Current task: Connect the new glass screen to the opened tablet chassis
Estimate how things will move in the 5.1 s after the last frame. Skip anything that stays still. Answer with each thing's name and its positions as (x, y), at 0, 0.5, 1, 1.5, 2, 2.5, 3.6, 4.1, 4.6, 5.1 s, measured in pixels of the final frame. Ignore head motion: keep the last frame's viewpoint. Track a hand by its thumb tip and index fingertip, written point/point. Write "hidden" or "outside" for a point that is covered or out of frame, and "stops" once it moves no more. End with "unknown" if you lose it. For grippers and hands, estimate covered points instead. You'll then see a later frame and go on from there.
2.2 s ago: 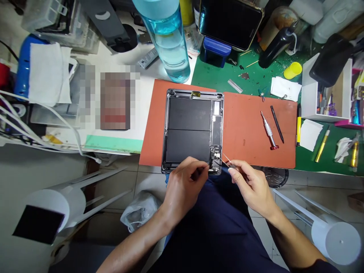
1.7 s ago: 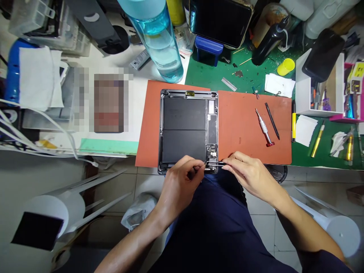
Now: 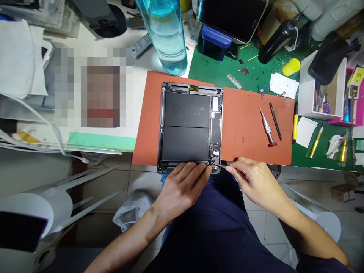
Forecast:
metal tweezers: (225, 167) (225, 168) (225, 169) (224, 170) (225, 170) (238, 162) (228, 175) stops
left hand: (202, 175)/(211, 170) (201, 174)/(211, 168) (203, 172)/(210, 165) (205, 166)/(209, 167) (205, 166)/(209, 170) (205, 166)/(209, 169) (207, 166)/(210, 168) (206, 166)/(209, 167) (205, 166)/(209, 162) (204, 168)/(207, 166)
right hand: (229, 166)/(230, 176) (228, 167)/(230, 176) (230, 168)/(230, 176) (229, 169)/(227, 176) (229, 169)/(227, 175) (229, 166)/(229, 167) (223, 172)/(218, 173) (221, 172)/(216, 172) (224, 173)/(219, 175) (223, 173)/(218, 177)

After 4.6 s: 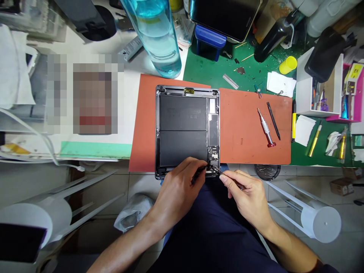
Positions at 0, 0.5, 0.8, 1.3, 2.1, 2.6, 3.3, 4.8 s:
left hand: (204, 170)/(207, 166) (203, 172)/(206, 171) (189, 170)/(198, 168) (201, 169)/(215, 162) (204, 171)/(215, 162) stops
right hand: (223, 176)/(218, 179) (222, 176)/(218, 180) (222, 175)/(217, 180) (220, 172)/(217, 181) (222, 174)/(220, 186) stops

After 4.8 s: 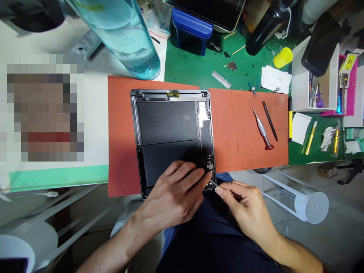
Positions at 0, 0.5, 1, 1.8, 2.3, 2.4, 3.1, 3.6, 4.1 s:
metal tweezers: (223, 189) (222, 188) (222, 188) (227, 174) stops
right hand: (219, 187)/(219, 201) (218, 185)/(218, 199) (217, 185)/(217, 198) (216, 170)/(217, 180) stops

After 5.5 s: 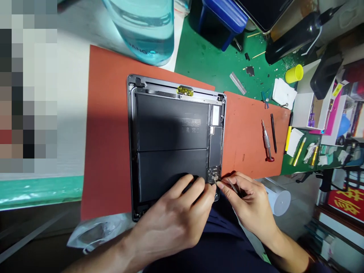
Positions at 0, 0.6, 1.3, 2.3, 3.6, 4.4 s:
metal tweezers: (232, 187) (233, 187) (233, 188) (233, 186) (229, 198) (225, 196)
left hand: (207, 204)/(216, 191) (206, 203)/(216, 184) (206, 202)/(217, 184) (205, 198)/(216, 185) (200, 211)/(215, 202) (201, 211)/(216, 201)
right hand: (221, 184)/(223, 194) (220, 184)/(219, 190) (221, 183)/(219, 191) (221, 182)/(222, 193) (235, 202)/(225, 199) (230, 198)/(222, 200)

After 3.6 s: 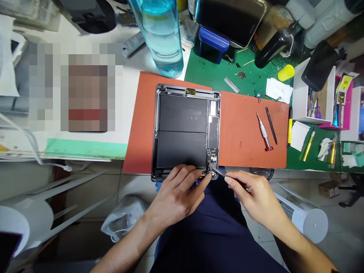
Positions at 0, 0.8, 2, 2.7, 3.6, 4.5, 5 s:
left hand: (200, 185)/(211, 176) (200, 184)/(212, 174) (199, 184)/(211, 175) (199, 183)/(211, 170) (202, 182)/(210, 168) (200, 183)/(210, 175) (201, 182)/(209, 175)
right hand: (229, 177)/(222, 178) (225, 175)/(220, 179) (224, 176)/(223, 186) (223, 174)/(223, 187) stops

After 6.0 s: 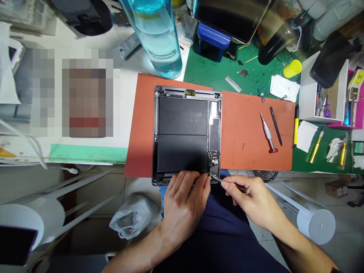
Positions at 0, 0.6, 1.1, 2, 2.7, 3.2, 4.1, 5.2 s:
right hand: (224, 182)/(223, 195) (226, 180)/(224, 191) (224, 180)/(223, 191) (229, 180)/(223, 186) (228, 179)/(223, 187) (228, 179)/(225, 188) (229, 182)/(227, 193) (228, 182)/(224, 190)

